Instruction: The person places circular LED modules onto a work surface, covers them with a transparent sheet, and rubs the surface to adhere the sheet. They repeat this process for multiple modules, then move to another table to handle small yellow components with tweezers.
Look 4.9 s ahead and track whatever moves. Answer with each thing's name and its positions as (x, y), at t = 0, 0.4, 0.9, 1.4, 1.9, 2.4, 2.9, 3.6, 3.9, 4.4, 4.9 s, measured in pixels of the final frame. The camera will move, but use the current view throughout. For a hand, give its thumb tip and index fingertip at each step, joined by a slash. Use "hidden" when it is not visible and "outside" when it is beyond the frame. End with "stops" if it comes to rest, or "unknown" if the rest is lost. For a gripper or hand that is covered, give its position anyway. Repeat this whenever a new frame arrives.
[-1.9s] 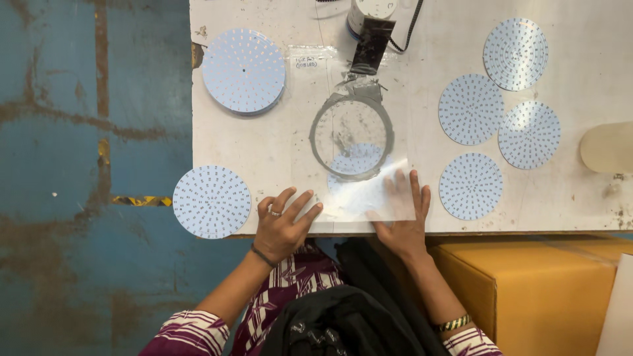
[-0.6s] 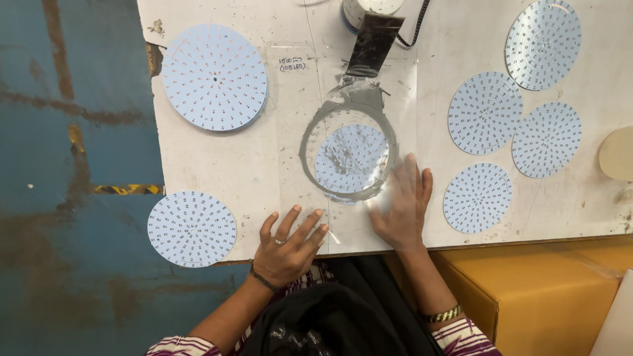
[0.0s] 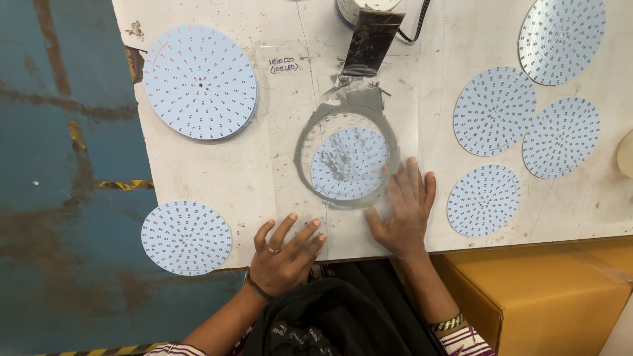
right hand: (366, 205)/(387, 171) (364, 205)/(393, 167) (363, 203)/(387, 165) (373, 199)/(396, 167) (378, 201)/(392, 168) (379, 184)/(401, 158) (385, 180)/(405, 154) (375, 177)/(400, 157) (391, 186)/(390, 161) (390, 178)/(398, 151) (387, 183)/(389, 162)

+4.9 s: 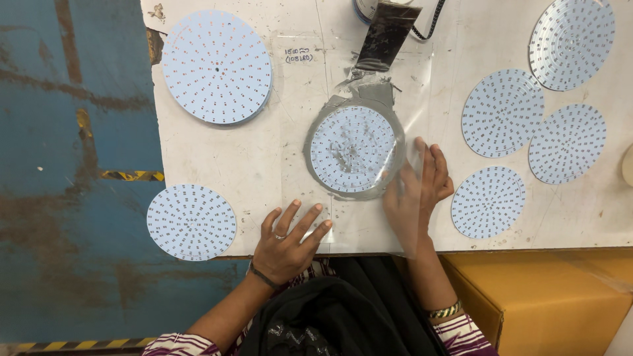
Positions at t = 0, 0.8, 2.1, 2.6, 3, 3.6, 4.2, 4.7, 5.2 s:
right hand: (393, 179)/(396, 159) (393, 175)/(396, 152) (391, 172)/(398, 151) (392, 171)/(398, 150) (393, 175)/(398, 155) (387, 173)/(393, 167) (391, 181)/(399, 159) (393, 183)/(411, 157) (385, 183)/(396, 164)

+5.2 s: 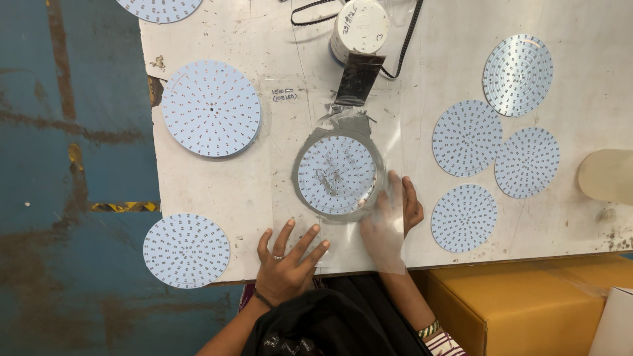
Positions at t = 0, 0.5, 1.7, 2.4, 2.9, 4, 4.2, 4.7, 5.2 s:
right hand: (368, 203)/(378, 185) (369, 211)/(385, 186) (367, 203)/(382, 182) (374, 204)/(379, 188) (373, 203)/(377, 185) (363, 205)/(374, 182) (364, 205)/(373, 183) (364, 204)/(373, 182) (402, 219)/(401, 200)

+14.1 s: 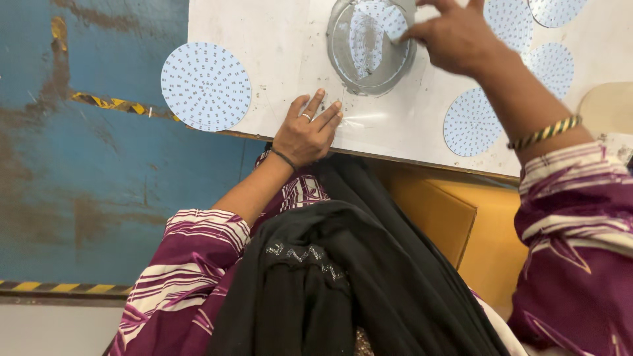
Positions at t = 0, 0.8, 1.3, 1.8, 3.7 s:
dark rectangular scraper: (404, 34) (379, 69) (366, 88) (416, 23) (341, 27)

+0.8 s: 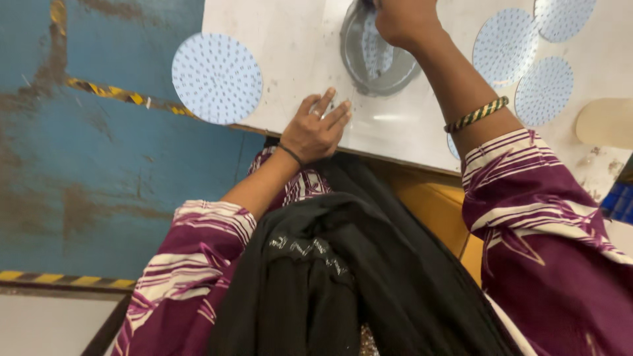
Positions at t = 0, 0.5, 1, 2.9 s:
dark rectangular scraper: (389, 74) (375, 92) (428, 32) (354, 31)

